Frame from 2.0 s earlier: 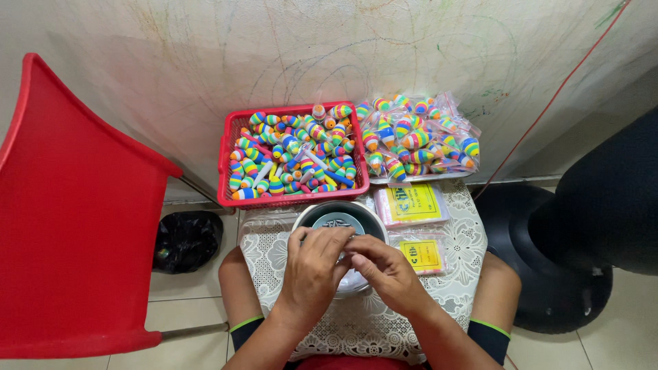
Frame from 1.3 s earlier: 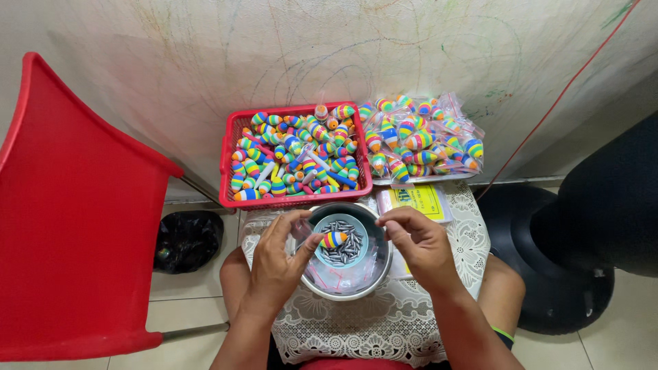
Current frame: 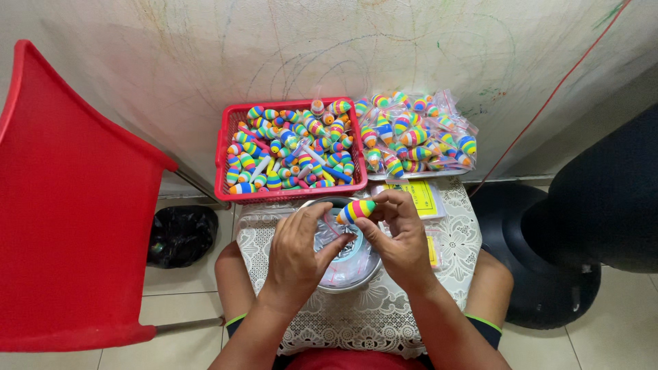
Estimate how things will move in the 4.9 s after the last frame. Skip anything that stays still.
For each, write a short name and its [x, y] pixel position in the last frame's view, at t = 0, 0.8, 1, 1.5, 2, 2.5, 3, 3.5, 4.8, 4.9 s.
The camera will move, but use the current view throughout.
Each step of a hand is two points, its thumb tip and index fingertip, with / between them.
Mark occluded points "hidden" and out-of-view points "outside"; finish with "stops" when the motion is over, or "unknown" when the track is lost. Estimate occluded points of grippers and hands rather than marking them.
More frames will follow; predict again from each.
rainbow-striped float with green tip: [356, 212] [360, 220] [356, 226] [353, 238] [345, 238] [325, 237] [336, 243] [336, 255] [343, 265] [342, 265]
small clear zip bag: [329, 228] [341, 231] [344, 232] [351, 238] [346, 238] [331, 239] [339, 242] [337, 253] [342, 262] [341, 262]
left hand: [351, 238]/[330, 207] [362, 236]/[350, 211] [364, 238]/[354, 213] [364, 240]/[358, 215] [358, 255]/[349, 226] [347, 245]/[339, 234] [340, 256]/[335, 229] [338, 246]/[338, 249] [348, 253]/[346, 254] [349, 254]/[347, 255]
right hand: [358, 223]/[374, 201] [362, 233]/[376, 212] [353, 240]/[364, 219] [351, 241]/[360, 241] [371, 241]/[369, 244] [353, 255]/[354, 251] [359, 249]/[356, 244] [347, 258]/[348, 257] stops

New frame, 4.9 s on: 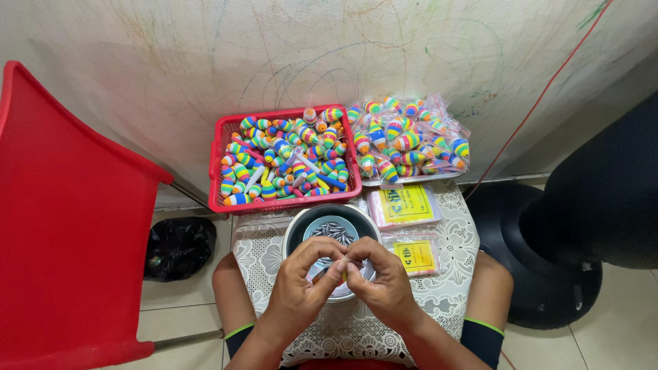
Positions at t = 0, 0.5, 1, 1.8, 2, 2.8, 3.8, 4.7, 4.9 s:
rainbow-striped float with green tip: [338, 274] [333, 265] [329, 263] [338, 263] [341, 265] [340, 273] [340, 272] [339, 250] [341, 253]
small clear zip bag: [337, 271] [332, 263] [329, 261] [338, 261] [341, 262] [340, 269] [340, 268] [341, 247] [342, 250]
left hand: [345, 263]/[343, 263] [327, 252]/[328, 257] [344, 262]/[341, 251] [337, 255]/[336, 258] [341, 258]/[341, 259] [342, 258]/[342, 261] [338, 253]/[339, 259] [336, 231]/[338, 240] [343, 235]/[344, 242]
right hand: [345, 266]/[345, 266] [349, 264]/[349, 260] [350, 260]/[352, 261] [351, 261]/[352, 257] [348, 258]/[347, 258] [347, 260]/[347, 262] [348, 258]/[351, 263] [363, 245]/[354, 248] [355, 247]/[352, 243]

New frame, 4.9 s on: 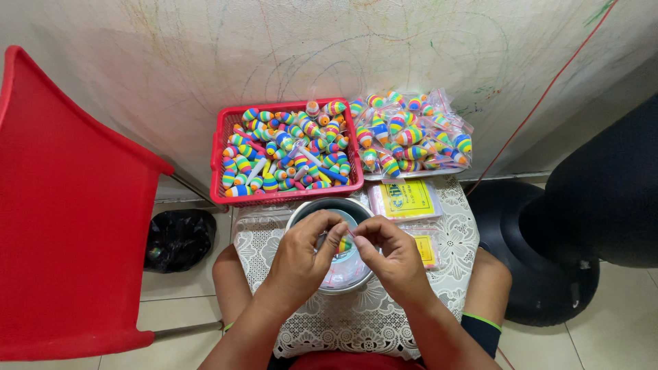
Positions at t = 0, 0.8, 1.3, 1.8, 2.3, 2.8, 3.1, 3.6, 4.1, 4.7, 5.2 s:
rainbow-striped float with green tip: [342, 245] [340, 255] [343, 253] [357, 255] [436, 197] [438, 97] [431, 103] [431, 112] stops
small clear zip bag: [343, 242] [341, 251] [344, 250] [360, 254] [440, 197] [438, 94] [432, 102] [435, 109] stops
left hand: [345, 226]/[345, 234] [339, 237]/[341, 241] [344, 240]/[342, 245] [358, 251]/[354, 240] [328, 244]/[325, 228] [319, 244]/[315, 225] [317, 242]/[313, 223] [322, 243]/[319, 224] stops
right hand: [356, 239]/[353, 236] [349, 253]/[353, 257] [351, 259]/[360, 267] [364, 253]/[360, 253] [454, 204]/[454, 203] [443, 95]/[450, 96] [434, 100]/[443, 101] [447, 127]/[441, 125] [467, 97]/[462, 84] [429, 114]/[443, 81] [448, 91]/[457, 81]

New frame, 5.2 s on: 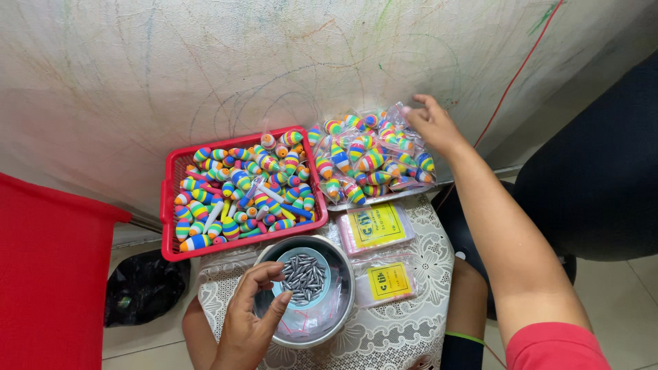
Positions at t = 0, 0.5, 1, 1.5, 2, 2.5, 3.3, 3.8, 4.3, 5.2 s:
small clear zip bag: hidden hidden hidden hidden hidden [309, 323] [309, 322] [305, 322] [282, 301] [300, 289]
left hand: [287, 293]/[283, 268] [287, 294]/[282, 268] [290, 294]/[285, 268] [231, 294]/[230, 293] [248, 328]/[247, 320] [314, 344]/[291, 331] [310, 352]/[294, 330] [293, 353]/[294, 334] [257, 300]/[256, 300] [282, 301]/[269, 272]
right hand: [404, 110]/[413, 97] [404, 111]/[409, 101] [403, 128]/[414, 101] [396, 189]/[397, 192] [351, 287]/[348, 286] [312, 346]/[332, 322] [313, 350]/[323, 326] [312, 349]/[324, 330] [328, 315]/[326, 309] [325, 292]/[329, 288]

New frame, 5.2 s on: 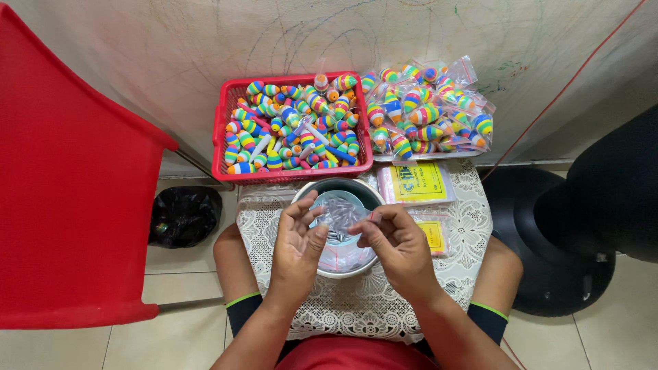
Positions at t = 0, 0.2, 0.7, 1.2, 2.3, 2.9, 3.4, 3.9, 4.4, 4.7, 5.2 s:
small clear zip bag: [341, 220] [340, 218] [347, 226] [355, 222] [352, 235] [353, 241] [351, 237] [346, 250] [340, 245] [324, 238] [346, 249]
left hand: [323, 227]/[312, 202] [338, 233]/[334, 206] [331, 229]/[335, 225] [340, 233]/[341, 233] [350, 248]/[340, 231] [331, 233]/[330, 235] [331, 239]/[316, 209] [359, 252]/[355, 228] [355, 248]/[346, 226] [344, 249]/[331, 217] [363, 258]/[358, 231]
right hand: [365, 226]/[370, 224] [366, 228]/[366, 218] [370, 225]/[367, 215] [381, 218]/[376, 227] [362, 248]/[370, 233] [375, 240]/[377, 230] [381, 238]/[380, 229] [353, 252]/[348, 244] [363, 249]/[355, 239] [391, 242]/[390, 227] [353, 257]/[354, 248]

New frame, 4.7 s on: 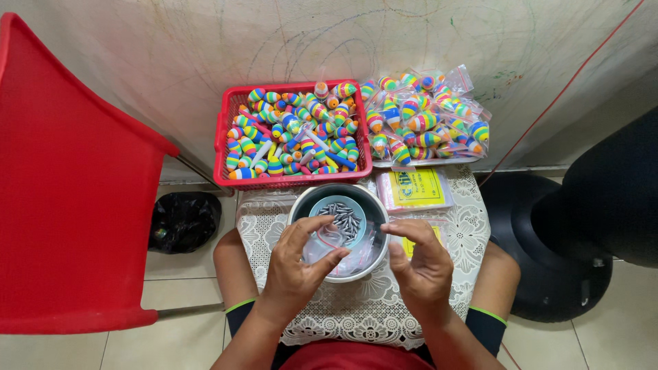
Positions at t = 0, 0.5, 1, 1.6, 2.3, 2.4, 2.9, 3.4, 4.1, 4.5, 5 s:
small clear zip bag: [325, 243] [346, 253] [338, 254] [332, 248] [338, 248] [336, 248] [335, 246] [333, 243] [329, 240] [329, 242] [334, 243]
striped float with yellow tip: hidden hidden hidden hidden hidden hidden hidden [257, 103] [377, 212] [384, 215] [387, 219]
left hand: [345, 253]/[332, 221] [363, 262]/[358, 235] [352, 255]/[349, 235] [346, 254]/[338, 231] [353, 257]/[344, 233] [351, 257]/[343, 233] [351, 256]/[343, 234] [348, 252]/[342, 231] [353, 242]/[336, 210] [350, 245]/[334, 215] [357, 248]/[340, 216]
right hand: [391, 246]/[389, 231] [353, 261]/[354, 252] [344, 269]/[342, 255] [380, 217]/[378, 208] [258, 144]/[250, 136] [251, 136]/[246, 133] [254, 133]/[244, 126] [263, 109]/[253, 90] [391, 217]/[388, 191] [401, 214]/[390, 200] [400, 219]/[395, 204]

